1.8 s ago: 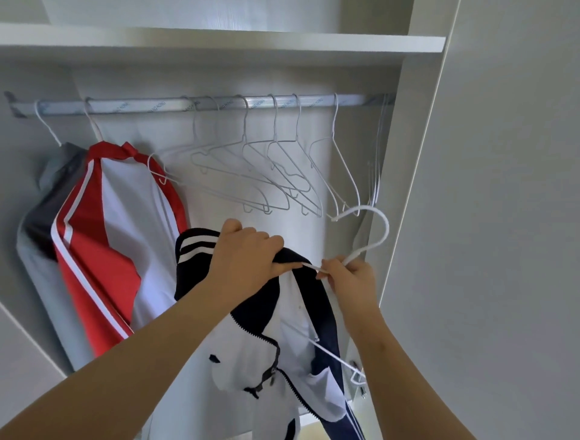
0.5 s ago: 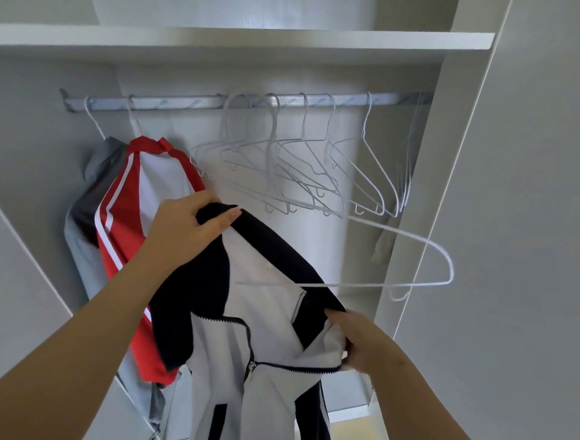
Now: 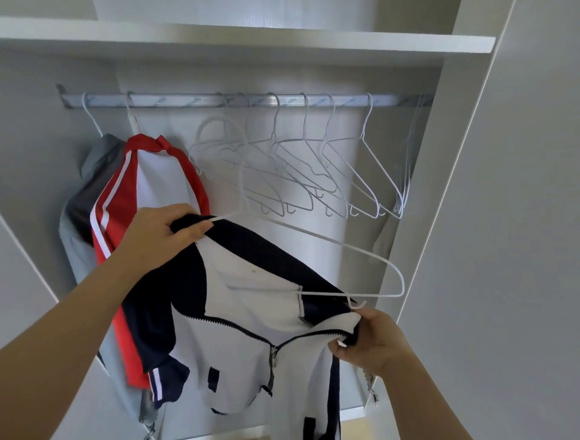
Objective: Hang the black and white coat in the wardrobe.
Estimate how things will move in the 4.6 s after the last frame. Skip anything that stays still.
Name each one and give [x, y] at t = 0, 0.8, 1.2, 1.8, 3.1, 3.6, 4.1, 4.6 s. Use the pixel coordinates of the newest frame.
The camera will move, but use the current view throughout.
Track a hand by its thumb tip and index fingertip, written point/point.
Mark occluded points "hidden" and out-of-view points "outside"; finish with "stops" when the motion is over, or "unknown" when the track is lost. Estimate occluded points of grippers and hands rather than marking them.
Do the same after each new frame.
black and white zip coat: [245, 327] [248, 345] [253, 339] [286, 349] [298, 352] [293, 351] [299, 350] [265, 320]
white wire hanger: [267, 254] [235, 272] [253, 278] [286, 277] [304, 270] [302, 272] [304, 273] [251, 246]
left hand: [206, 223]/[203, 226] [218, 232]/[211, 249] [252, 240]/[246, 255] [289, 243]/[287, 249] [284, 251]/[280, 247] [286, 255]/[280, 251] [270, 253]/[270, 246] [222, 232]/[226, 227]
right hand: [339, 312]/[333, 303] [341, 294]/[339, 293] [350, 273]/[349, 267] [334, 259]/[334, 253] [369, 250]/[373, 280] [342, 238]/[354, 271] [340, 248]/[351, 277] [267, 254]/[258, 256]

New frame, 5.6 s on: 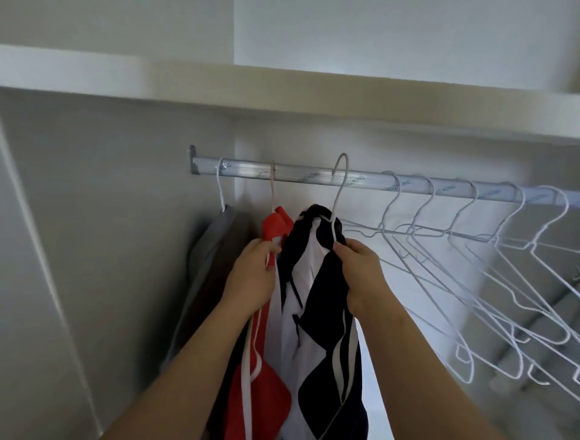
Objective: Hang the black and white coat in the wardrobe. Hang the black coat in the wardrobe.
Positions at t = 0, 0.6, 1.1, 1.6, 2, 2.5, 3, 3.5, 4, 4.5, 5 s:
black and white zip coat: [322, 327] [313, 338] [301, 391] [301, 391] [301, 391] hidden hidden hidden hidden hidden hidden
white wire hanger: [333, 227] [313, 235] [318, 234] [318, 234] hidden hidden hidden hidden hidden hidden hidden
left hand: [268, 260]/[280, 248] [268, 267]/[282, 253] [275, 348]/[282, 328] outside unknown
right hand: [331, 245]/[323, 242] [313, 248]/[309, 246] [336, 360]/[331, 349] outside unknown

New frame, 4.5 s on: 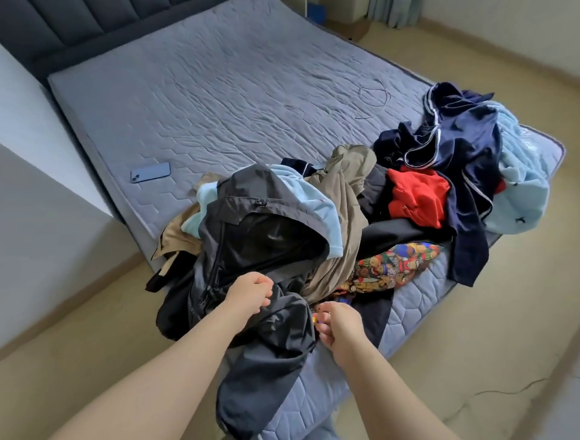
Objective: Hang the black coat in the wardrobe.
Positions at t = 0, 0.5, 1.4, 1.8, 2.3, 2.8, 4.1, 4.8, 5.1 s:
black hooded coat: [254, 281] [254, 281] [264, 283] [244, 237] [205, 130] [143, 67] [42, 156] [49, 215] outside
left hand: [265, 282]/[275, 284] [313, 209]/[313, 218] [281, 193]/[289, 175] [212, 42]/outside outside unknown
right hand: [322, 313]/[323, 309] [346, 281]/[343, 279] [305, 251]/[316, 244] [269, 164]/[271, 151] unknown

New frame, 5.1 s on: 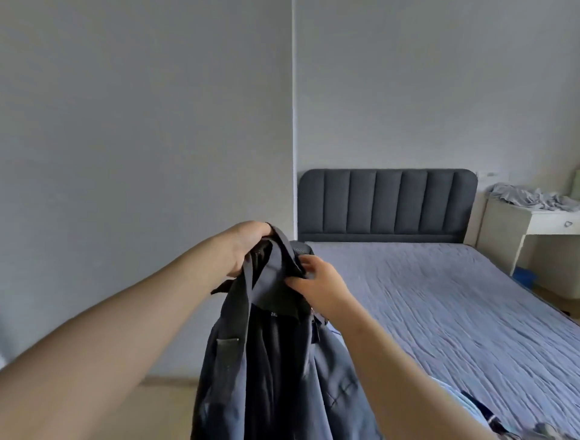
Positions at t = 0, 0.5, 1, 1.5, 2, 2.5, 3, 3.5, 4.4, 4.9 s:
black hooded coat: [276, 349] [85, 399] outside outside outside outside hidden hidden hidden hidden
left hand: [275, 237]/[280, 251] [32, 287]/[32, 304] outside outside outside unknown
right hand: [286, 275]/[286, 256] [106, 277]/[105, 298] outside outside outside outside outside outside unknown

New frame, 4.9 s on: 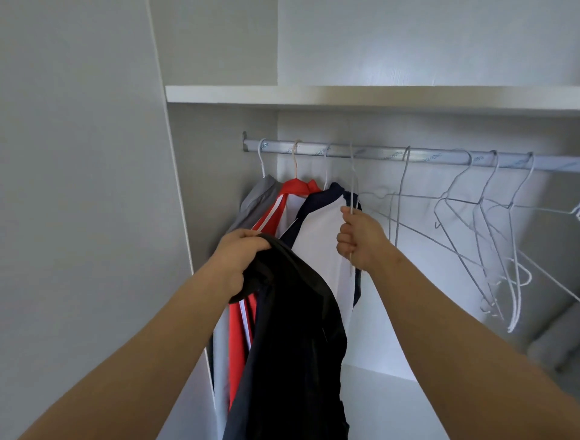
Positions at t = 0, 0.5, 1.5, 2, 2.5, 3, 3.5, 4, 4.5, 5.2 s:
black hooded coat: [290, 340] [262, 384] outside outside outside outside outside outside outside outside
white wire hanger: [353, 222] [346, 266] outside outside outside outside outside outside outside outside
left hand: [271, 245]/[269, 238] [266, 257]/[266, 248] [409, 358]/[436, 366] [390, 330]/[379, 315] [334, 266]/[316, 283] [344, 271]/[338, 271] [444, 355]/[461, 359] [357, 275]/[352, 254] [295, 219]/[310, 215] [502, 371]/[450, 340]
right hand: [344, 217]/[338, 209] [343, 274]/[340, 275] outside [520, 401]/outside outside [534, 383]/[545, 434] [441, 395]/[417, 382] [549, 410]/outside outside [572, 361]/[571, 370]

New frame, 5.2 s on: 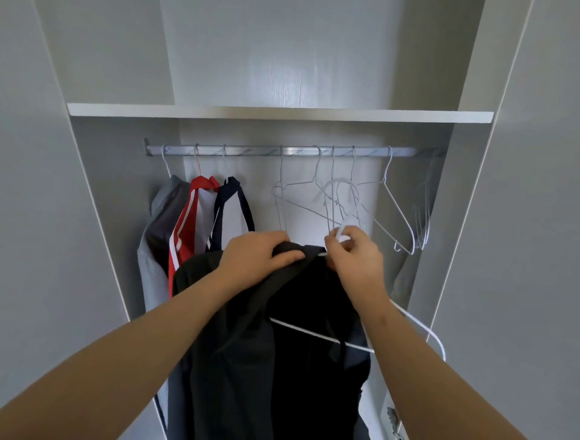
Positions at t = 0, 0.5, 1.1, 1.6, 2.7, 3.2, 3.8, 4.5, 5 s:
black hooded coat: [272, 349] [242, 305] [229, 315] [261, 327] [292, 325] [310, 341] [360, 354] [296, 302] [244, 233]
white wire hanger: [331, 295] [306, 210] [264, 255] [269, 270] [309, 257] [327, 277] [358, 296] [291, 231] [262, 168]
left hand: [303, 249]/[288, 247] [260, 166]/[244, 172] [220, 206]/[194, 214] [249, 225]/[228, 224] [276, 219]/[255, 229] [286, 242]/[279, 240] [318, 272]/[326, 267] [243, 237]/[247, 233] [224, 201]/[229, 196]
right hand: [329, 237]/[328, 240] [328, 277]/[330, 272] [361, 269]/[354, 274] [383, 245]/[374, 250] [355, 214]/[368, 249] [374, 240]/[379, 273] [386, 270]/[405, 293] [298, 246]/[295, 252] [265, 187]/[268, 189]

